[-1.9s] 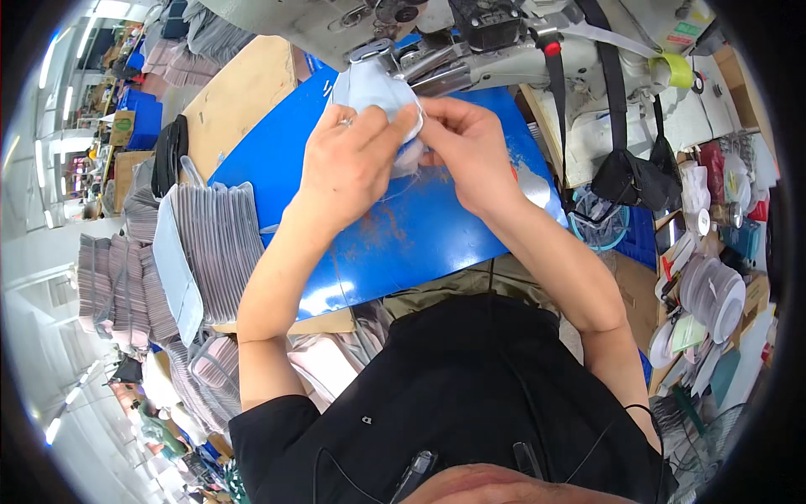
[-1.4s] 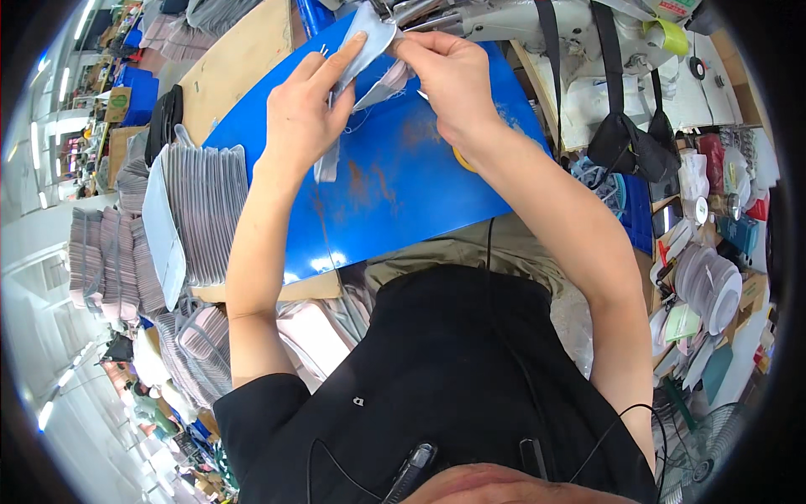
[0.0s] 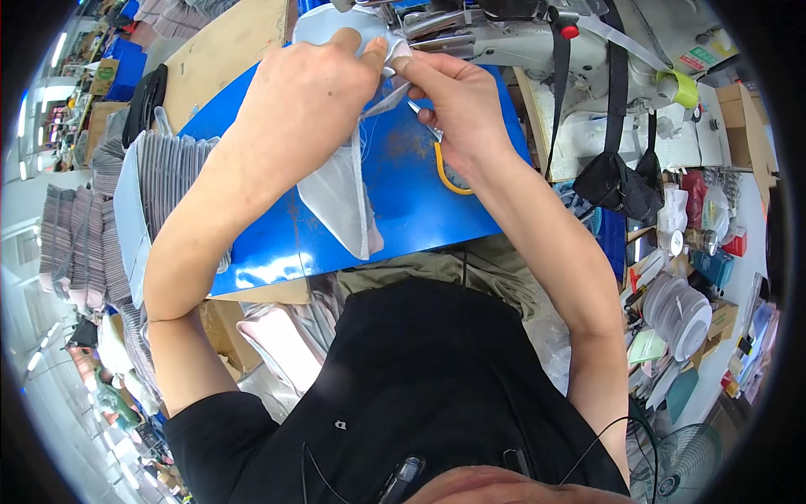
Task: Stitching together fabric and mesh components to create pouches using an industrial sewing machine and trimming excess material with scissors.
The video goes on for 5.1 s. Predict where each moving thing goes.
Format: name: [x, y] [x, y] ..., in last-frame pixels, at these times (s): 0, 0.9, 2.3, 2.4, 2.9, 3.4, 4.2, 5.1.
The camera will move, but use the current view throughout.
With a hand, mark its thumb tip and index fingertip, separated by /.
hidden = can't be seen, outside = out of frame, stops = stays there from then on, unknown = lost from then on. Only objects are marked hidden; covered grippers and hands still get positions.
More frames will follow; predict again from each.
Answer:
pink and light blue mesh pouch: [340, 157] [415, 165] [379, 160] [368, 148] [347, 147] [348, 151] [329, 116] [319, 77]
left hand: [344, 80]/[384, 40] [392, 90]/[387, 42] [340, 94]/[336, 59] [294, 119]/[273, 89] [259, 150]/[256, 124] [264, 152]/[254, 118] [245, 105]/[238, 78] [241, 80]/[247, 67]
right hand: [399, 60]/[396, 62] [407, 62]/[398, 64] [413, 74]/[390, 58] [409, 73]/[386, 59] [553, 26]/[515, 34] [438, 149]/[418, 123] [423, 83]/[390, 66] unknown

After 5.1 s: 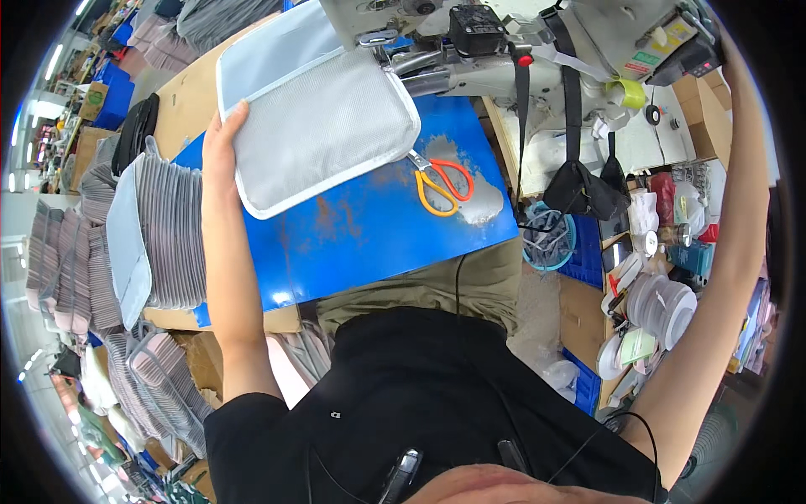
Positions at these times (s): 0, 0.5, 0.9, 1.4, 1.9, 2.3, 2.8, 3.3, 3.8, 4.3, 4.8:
pink and light blue mesh pouch: [312, 111] [282, 179] [280, 185] [342, 218] [356, 271] [355, 280] [358, 264] [349, 253] [361, 242] stops
scissors with red and yellow handles: [436, 179] [436, 179] [438, 188] [441, 191] [448, 177] [448, 177] [448, 177] [448, 177] [442, 179] [451, 185] [451, 185]
loose strip of gray binding tape: [577, 64] [577, 64] [577, 64] hidden hidden hidden hidden hidden hidden [591, 77] [548, 195]
left hand: [244, 110]/[247, 99] [242, 209]/[239, 196] [235, 216]/[232, 202] [303, 290]/[309, 260] [268, 245]/[273, 241] [261, 264]/[271, 261] [361, 260]/[349, 230] [364, 247]/[329, 201] [364, 250]/[331, 205] [346, 227]/[323, 189] [348, 233]/[346, 208]

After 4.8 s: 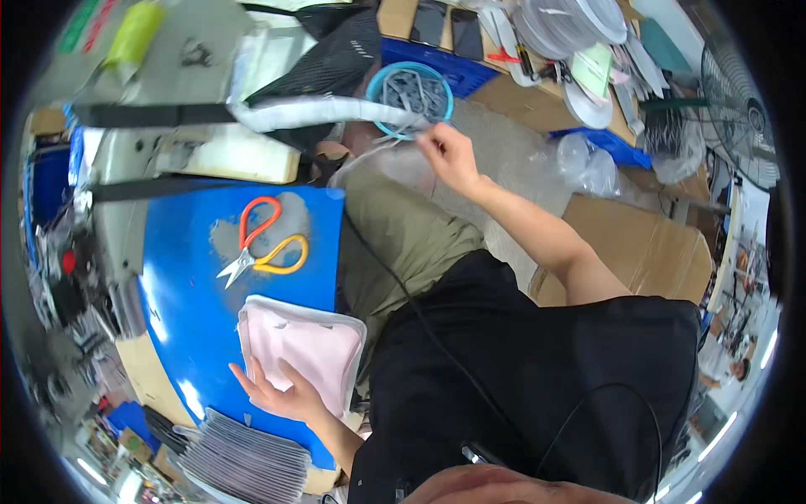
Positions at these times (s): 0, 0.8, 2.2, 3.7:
roll of gray binding tape: hidden hidden [578, 150] [413, 228]
left hand: [276, 361]/[251, 356] [611, 304]/[633, 284] [575, 311]/[591, 278] [326, 258]/[349, 242]
right hand: [414, 145]/[423, 148] [468, 118]/[473, 117] [592, 171]/[588, 172] [462, 204]/[457, 174]

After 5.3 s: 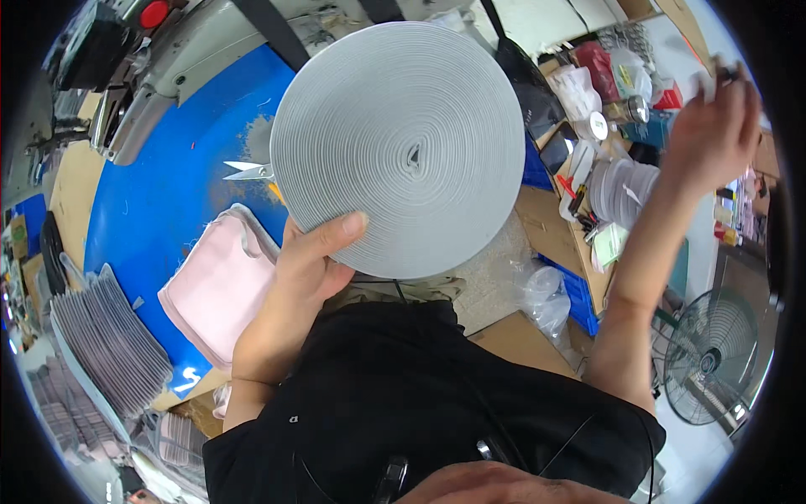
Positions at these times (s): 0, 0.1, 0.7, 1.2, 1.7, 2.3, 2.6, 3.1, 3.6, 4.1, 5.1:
roll of gray binding tape: [398, 151] [405, 155] [400, 198] [394, 185] [432, 177] [604, 174] [730, 105] hidden hidden hidden hidden
black-handled screwdriver: [727, 76] [649, 150] [546, 282] [543, 279] [492, 225] [580, 159] hidden hidden hidden hidden hidden
left hand: [356, 223]/[365, 166] [365, 230]/[372, 175] [363, 274]/[366, 210] [360, 270]/[351, 210] [366, 230]/[350, 165] [503, 283]/[567, 237] [396, 264]/[418, 223] [344, 272]/[347, 238] [338, 261]/[341, 226] stops

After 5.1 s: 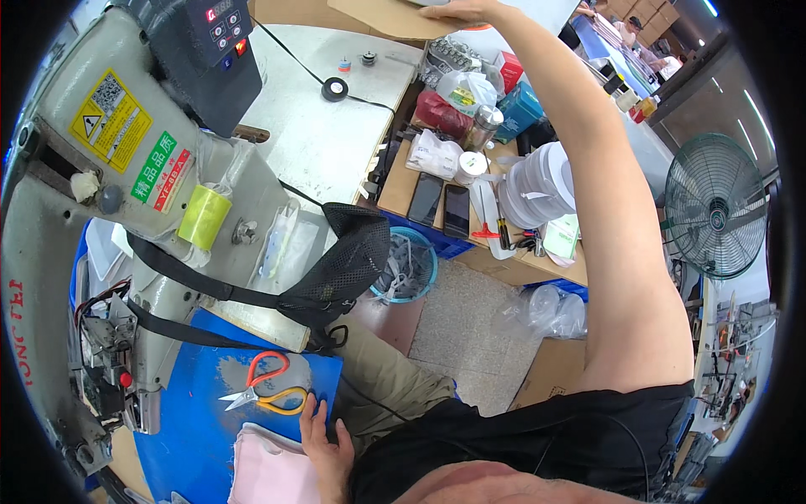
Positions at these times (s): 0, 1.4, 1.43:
left hand: [337, 425]/[323, 404] [354, 419]/[344, 397] [357, 418]/[348, 396]
right hand: [432, 2]/outside [474, 18]/[479, 22] [474, 18]/[480, 22]

